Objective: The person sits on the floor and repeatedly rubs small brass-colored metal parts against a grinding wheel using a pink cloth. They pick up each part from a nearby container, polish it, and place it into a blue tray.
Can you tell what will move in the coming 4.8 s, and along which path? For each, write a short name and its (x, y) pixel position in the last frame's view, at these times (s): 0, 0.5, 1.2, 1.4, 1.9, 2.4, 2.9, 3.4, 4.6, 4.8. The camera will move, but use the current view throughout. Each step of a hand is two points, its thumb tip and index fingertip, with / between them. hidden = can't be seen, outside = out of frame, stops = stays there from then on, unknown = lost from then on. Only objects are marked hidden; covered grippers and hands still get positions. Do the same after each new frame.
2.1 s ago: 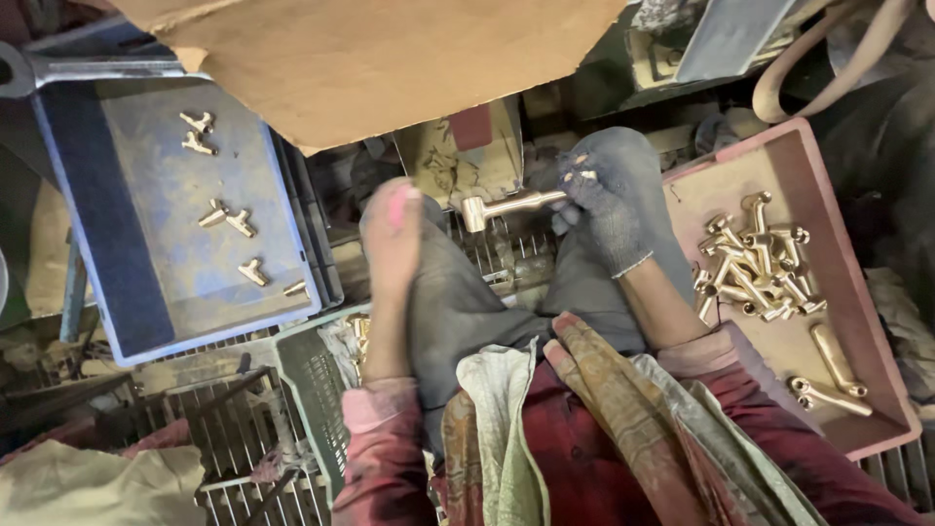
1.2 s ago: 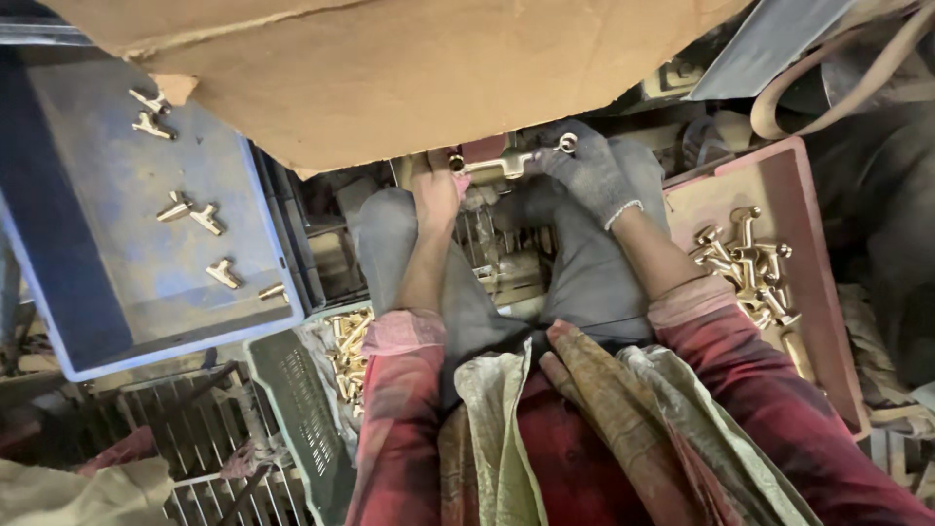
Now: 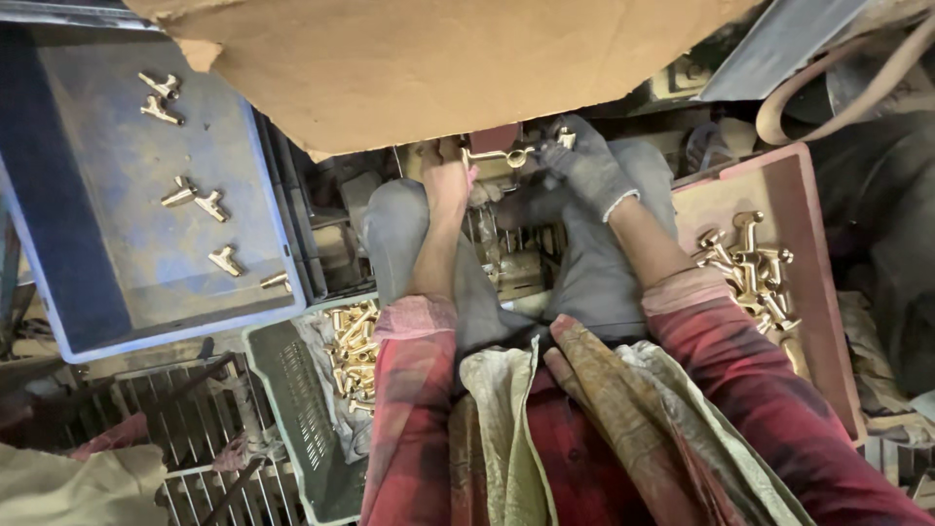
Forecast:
pink cloth: (470, 174) (461, 176) (462, 188) (464, 188) (454, 183) (465, 201) (475, 183) (461, 190) (266, 344) (267, 386)
long brass faucet body: (514, 153) (519, 158) (506, 156) (505, 152) (507, 160) (517, 166) (522, 157) (509, 159) (339, 283) (302, 350)
left hand: (443, 130)/(456, 133) (437, 146)/(444, 145) (436, 141)/(455, 160) (439, 139)/(459, 157) (425, 138)/(443, 145) (451, 158)/(468, 170) (445, 136)/(463, 145) (427, 140)/(444, 145) (279, 318)/(276, 323) (290, 361)/(270, 375)
right hand: (545, 148)/(548, 130) (551, 159)/(561, 145) (536, 148)/(544, 140) (532, 137)/(531, 137) (538, 156)/(552, 134) (546, 175)/(557, 149) (552, 158)/(556, 150) (536, 163)/(545, 138) (510, 230)/(512, 211) (508, 232)/(509, 214)

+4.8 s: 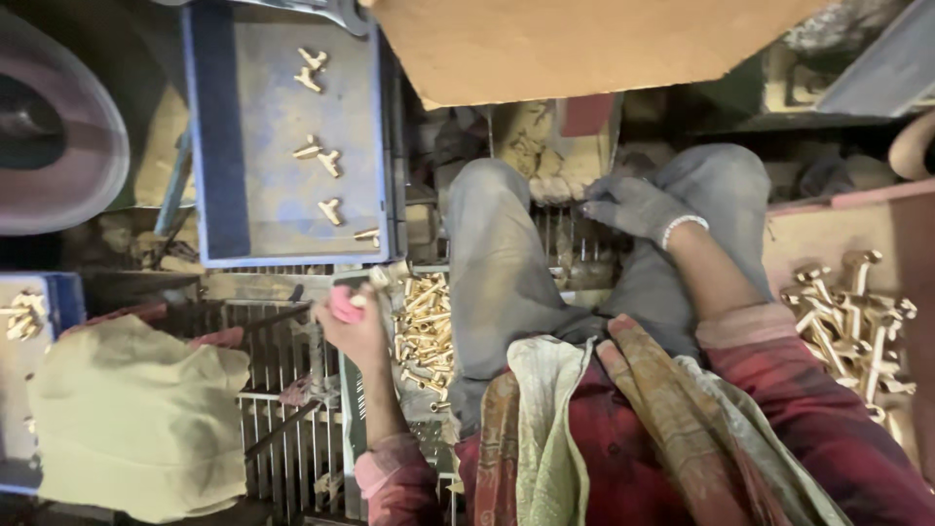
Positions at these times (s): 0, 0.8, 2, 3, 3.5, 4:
pink cloth: (345, 304) (396, 308) (600, 199) (603, 234) (559, 223) (421, 216)
long brass faucet body: hidden hidden (879, 266) (879, 266) (879, 266) (857, 268)
left hand: (367, 288)/(348, 296) (402, 292)/(397, 300) (583, 202)/(583, 180) (609, 196)/(617, 178) (548, 186)/(553, 171) (434, 205)/(422, 200)
right hand: (586, 210)/(590, 195) (582, 206)/(586, 192) (622, 182)/(609, 179) (623, 194)/(618, 182) (753, 166)/(759, 153) (785, 251)/(846, 229)

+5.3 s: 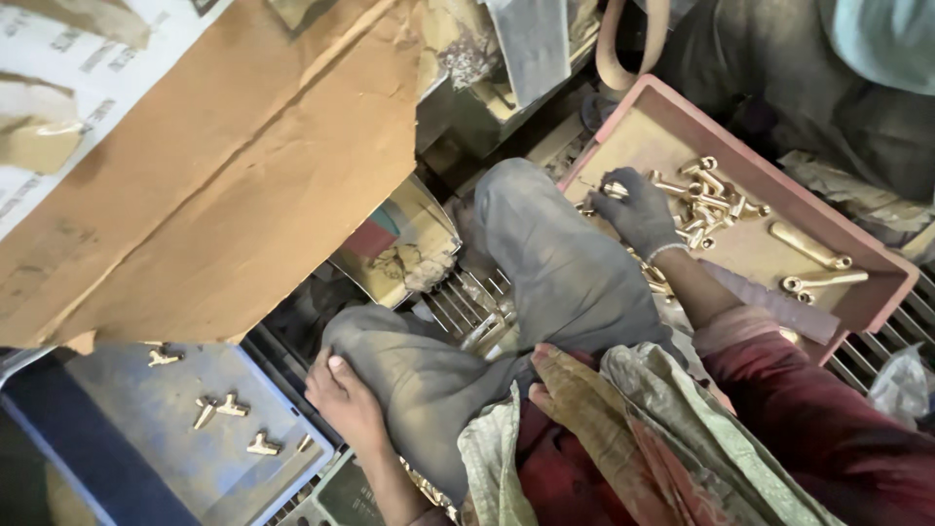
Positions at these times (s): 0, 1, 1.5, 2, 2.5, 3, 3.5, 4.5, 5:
pink cloth: hidden (417, 303) (416, 266) (440, 255) (435, 255) (422, 253) (442, 283) (450, 250) (453, 243)
long brass faucet body: (615, 191) (446, 268) (437, 232) (445, 217) (441, 221) (437, 225) (461, 274) (445, 210) (432, 222)
left hand: (338, 360)/(328, 350) (387, 288)/(411, 282) (367, 242)/(402, 249) (435, 241)/(436, 245) (405, 234)/(421, 237) (381, 235)/(396, 230) (404, 266)/(438, 259) (456, 231)/(453, 228) (442, 223)/(457, 225)
right hand: (596, 197)/(611, 182) (473, 244)/(469, 223) (466, 219)/(465, 202) (458, 198)/(463, 192) (452, 186)/(457, 191) (458, 207)/(456, 187) (490, 277)/(491, 251) (475, 202)/(454, 186) (427, 171)/(416, 144)

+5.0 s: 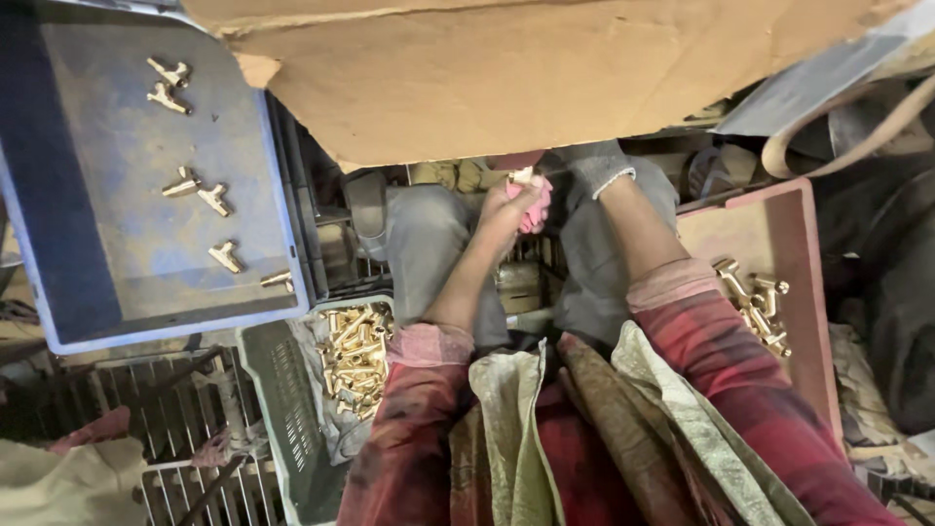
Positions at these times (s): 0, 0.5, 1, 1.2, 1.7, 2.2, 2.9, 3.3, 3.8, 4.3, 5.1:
pink cloth: (533, 205) (526, 203) (508, 195) (519, 222) (527, 191) (523, 193) (508, 220) (483, 250) (472, 229) (466, 215) (475, 211)
long brass faucet body: (526, 171) (516, 168) (582, 182) (585, 195) (544, 152) (521, 168) (563, 165) (527, 269) (541, 219) (529, 188) (524, 176)
left hand: (539, 179)/(546, 190) (534, 179)/(539, 187) (540, 208)/(522, 193) (528, 202)/(534, 191) (538, 174)/(541, 182) (531, 169)/(535, 178) (523, 204)/(527, 196) (454, 212)/(498, 220) (451, 196)/(475, 198) (445, 166)/(456, 160) (455, 168)/(471, 175)
right hand: (535, 114)/(544, 80) (535, 150)/(531, 121) (597, 168)/(586, 175) (585, 204)/(586, 177) (562, 146)/(565, 115) (541, 125)/(541, 105) (576, 156)/(576, 151) (536, 306)/(549, 284) (575, 242)/(579, 220) (559, 192)/(568, 176) (558, 171)/(557, 165)

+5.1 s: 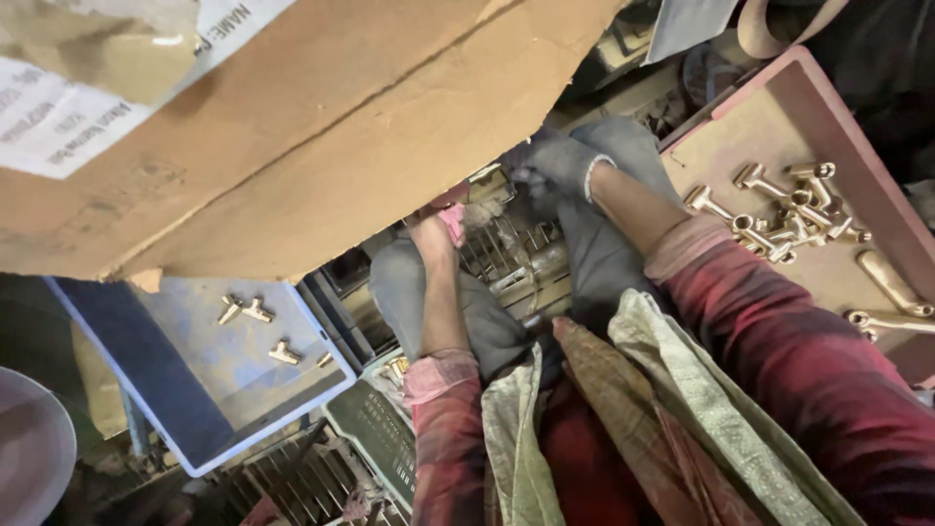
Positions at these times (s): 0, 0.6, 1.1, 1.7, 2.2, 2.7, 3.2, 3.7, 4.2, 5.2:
pink cloth: (453, 222) (432, 224) (449, 217) (447, 222) (445, 269) (438, 231) (444, 232) (441, 229) (434, 237) (453, 227)
long brass faucet body: (479, 174) (468, 181) (483, 172) (479, 178) (493, 228) (480, 192) (479, 187) (477, 185) (473, 187) (482, 186)
left hand: (418, 192)/(436, 191) (384, 196)/(392, 183) (414, 189)/(425, 184) (408, 186)/(419, 181) (425, 239)/(432, 232) (400, 202)/(408, 192) (414, 203)/(437, 205) (409, 202)/(427, 202) (391, 204)/(392, 191) (410, 194)/(434, 198)
right hand: (504, 158)/(504, 152) (498, 172)/(503, 157) (512, 169)/(502, 146) (509, 167)/(509, 147) (531, 210)/(521, 192) (509, 187)/(508, 167) (503, 175)/(499, 155) (503, 174)/(502, 162) (500, 180)/(501, 162) (501, 171)/(502, 162)

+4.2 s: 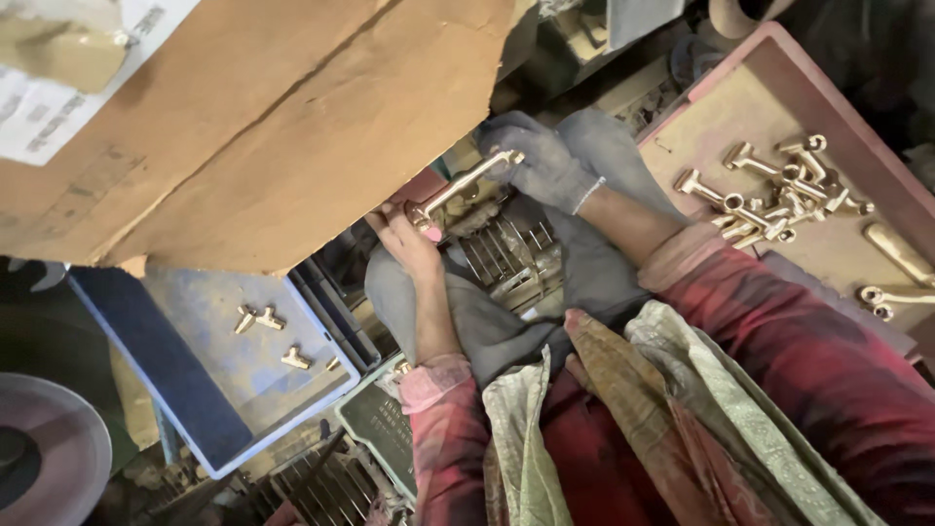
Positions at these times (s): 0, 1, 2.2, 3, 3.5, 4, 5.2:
pink cloth: (431, 232) (451, 224) (448, 230) (457, 228) (443, 235) (463, 213) (483, 287)
long brass faucet body: (465, 180) (477, 180) (480, 179) (478, 182) (470, 195) (479, 177) (498, 245)
left hand: (388, 202)/(389, 190) (408, 194)/(432, 197) (410, 198)/(414, 189) (435, 206)/(455, 207) (399, 204)/(404, 198) (464, 207)/(466, 220) (452, 248)/(496, 262)
right hand: (489, 170)/(489, 152) (493, 164)/(493, 155) (505, 176)/(504, 155) (495, 165)/(496, 169) (476, 195)/(476, 181) (499, 175)/(496, 161) (488, 264)/(484, 244)

